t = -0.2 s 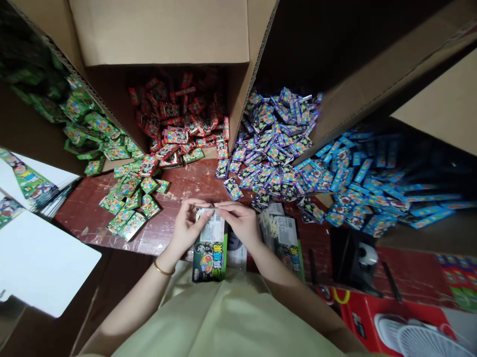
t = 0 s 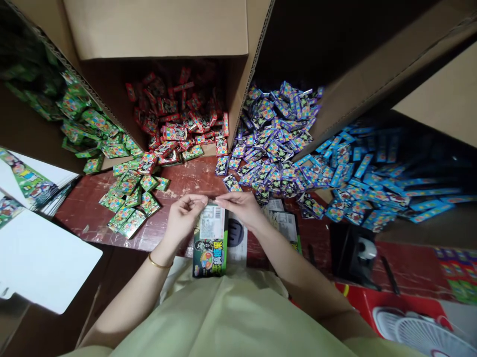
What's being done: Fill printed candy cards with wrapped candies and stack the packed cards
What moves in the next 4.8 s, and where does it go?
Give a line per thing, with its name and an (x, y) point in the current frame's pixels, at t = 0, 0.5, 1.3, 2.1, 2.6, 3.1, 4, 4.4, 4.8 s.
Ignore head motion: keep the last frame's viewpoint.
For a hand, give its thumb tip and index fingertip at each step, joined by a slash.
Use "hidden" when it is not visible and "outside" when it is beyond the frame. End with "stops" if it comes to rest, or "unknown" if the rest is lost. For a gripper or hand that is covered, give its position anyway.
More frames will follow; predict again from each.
black and green printed candy card pack: (210, 241) (210, 239) (184, 214) (179, 206) stops
purple slotted plastic weight: (235, 233) (235, 233) (227, 229) (285, 230) (286, 230) (286, 229) (288, 226) (284, 226) (245, 237)
left hand: (208, 201)/(206, 200) (207, 197)/(205, 200) (188, 188)/(183, 182) (227, 228)/(224, 231) (230, 230)/(223, 227) (225, 224)/(220, 227) (225, 223)/(219, 228) (225, 219)/(219, 221) (224, 221)/(220, 221)
right hand: (216, 202)/(217, 198) (218, 201)/(218, 199) (226, 242)/(219, 222) (245, 221)/(246, 224) (243, 226)/(244, 222) (245, 222)/(246, 225) (259, 215)/(264, 226) (274, 234)/(276, 219) (243, 235)/(242, 221)

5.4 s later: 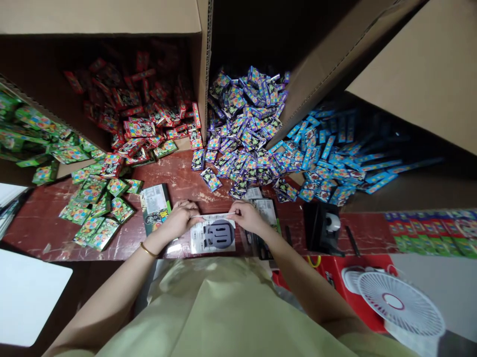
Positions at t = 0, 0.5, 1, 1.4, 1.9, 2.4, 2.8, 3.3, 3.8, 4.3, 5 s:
black and green printed candy card pack: (155, 208) (155, 208) (155, 208) (155, 208) (169, 205) (204, 243) (207, 241) (207, 242) (188, 217) (199, 188) (213, 236)
left hand: (203, 219)/(200, 221) (203, 217)/(197, 221) (202, 215)/(196, 221) (196, 211)/(187, 199) (181, 220)/(143, 198) (209, 206)/(201, 201) (216, 207)/(205, 199) (219, 209)/(203, 196) (191, 226)/(194, 213) (172, 192)/(157, 178) (206, 204)/(205, 198)
right hand: (228, 215)/(231, 218) (229, 212)/(227, 213) (227, 210)/(220, 199) (234, 206)/(235, 187) (173, 195)/(194, 159) unknown

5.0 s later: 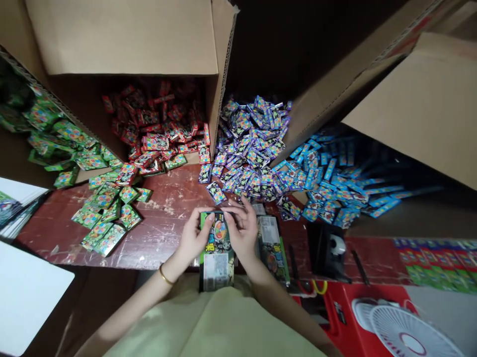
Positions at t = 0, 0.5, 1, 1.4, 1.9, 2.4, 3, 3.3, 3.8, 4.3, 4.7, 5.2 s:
black and green printed candy card pack: (217, 250) (219, 253) (221, 251) (222, 252) (223, 253) (264, 237) outside hidden hidden hidden hidden hidden
black and green printed candy card pack: (273, 248) (273, 248) (273, 248) (273, 248) (273, 248) (273, 248) (273, 248) (273, 248) (288, 257) (305, 259) (297, 252) (272, 245)
left hand: (212, 217)/(212, 211) (221, 213)/(218, 212) (232, 221)/(224, 215) (233, 222)/(225, 214) (233, 218)/(222, 211) (253, 226)/(233, 191) (229, 223)/(216, 203) (247, 240)/(250, 233) (256, 289)/(275, 271) (276, 234)/(275, 216) (246, 235)/(241, 242) (247, 220)/(240, 229)
right hand: (228, 216)/(242, 198) (229, 213)/(240, 195) (239, 216)/(240, 206) (230, 207)/(233, 207) (228, 213)/(225, 202) (304, 282)/(294, 261) outside (448, 263)/(444, 244) (262, 234)/(266, 227) (281, 223)/(283, 229) (293, 215)/(290, 224) (276, 216)/(275, 214)

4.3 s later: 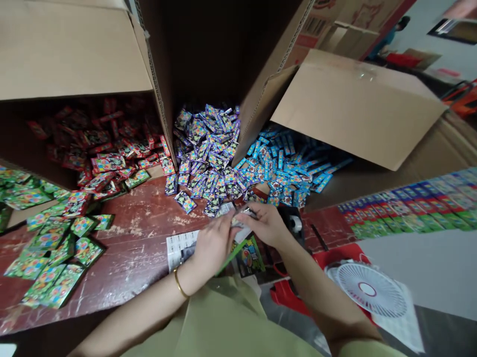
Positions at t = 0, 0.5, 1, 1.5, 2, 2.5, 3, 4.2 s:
black and green printed candy card pack: (236, 243) (229, 239) (208, 239) (193, 222) (193, 229) (178, 238) (181, 250) (154, 258)
blue wrapped candy: hidden hidden hidden hidden hidden (253, 173) (208, 200) hidden
left hand: (236, 227)/(234, 211) (209, 236)/(208, 243) (205, 221)/(202, 231) (191, 198)/(190, 196) (181, 202)/(183, 210) (170, 211)/(177, 213) (180, 223)/(186, 224) (144, 227)/(144, 235)
right hand: (235, 216)/(240, 221) (243, 206)/(243, 215) (227, 211)/(229, 209) (199, 250)/(201, 242) (240, 178)/(239, 176) (246, 169)/(258, 167) (204, 196)/(203, 191) (195, 183)/(190, 178)

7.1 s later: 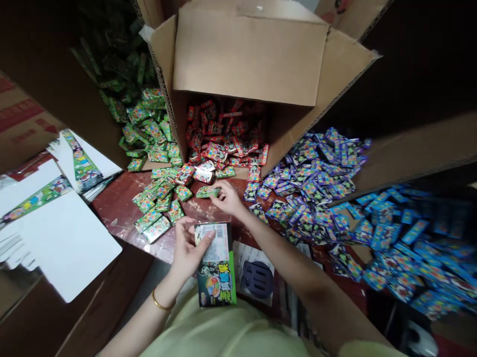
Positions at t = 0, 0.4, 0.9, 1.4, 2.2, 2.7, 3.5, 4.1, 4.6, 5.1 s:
black and green printed candy card pack: (215, 264) (231, 261) (234, 268) (242, 271) (237, 271) (239, 271) (239, 272) (232, 270) stops
green wrapped candy: (208, 192) (256, 211) (272, 206) (253, 224) (243, 230) hidden hidden hidden hidden hidden
left hand: (211, 231)/(193, 222) (232, 227)/(213, 218) (237, 232)/(220, 220) (251, 241)/(235, 217) (243, 237)/(231, 221) (239, 233)/(238, 228) (246, 226)/(241, 229) (232, 228)/(226, 229) (233, 228)/(226, 228) (240, 233)/(230, 227)
right hand: (209, 196)/(211, 191) (265, 198)/(264, 190) (275, 211)/(277, 192) (262, 224)/(257, 217) (252, 243)/(247, 229) (250, 235)/(246, 227) (252, 233)/(250, 231) (262, 254)/(259, 247) (262, 252)/(261, 238) (263, 247)/(264, 235)

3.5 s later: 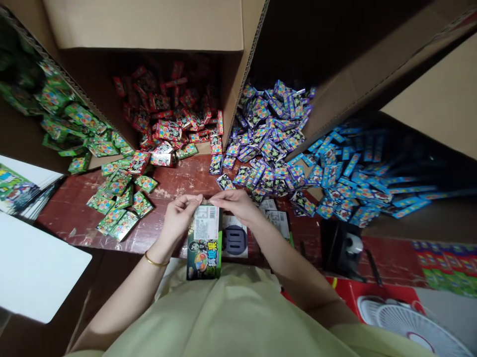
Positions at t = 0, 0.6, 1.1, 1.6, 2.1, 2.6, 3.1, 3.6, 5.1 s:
black and green printed candy card pack: (204, 241) (202, 241) (202, 241) (201, 241) (201, 240) (203, 240) (208, 240) (209, 240) (221, 245)
left hand: (204, 198)/(203, 202) (195, 203)/(192, 206) (196, 204)/(193, 206) (202, 206)/(195, 204) (203, 207)/(193, 203) (208, 208)/(198, 203) (218, 209)/(209, 201) (220, 213)/(206, 194) (218, 209)/(212, 200)
right hand: (211, 203)/(212, 201) (233, 219)/(230, 214) (231, 218)/(229, 205) (230, 213)/(231, 202) (224, 216)/(223, 202) (233, 202)/(236, 188) (212, 201)/(209, 180) (211, 200)/(208, 193) (232, 206)/(245, 184)

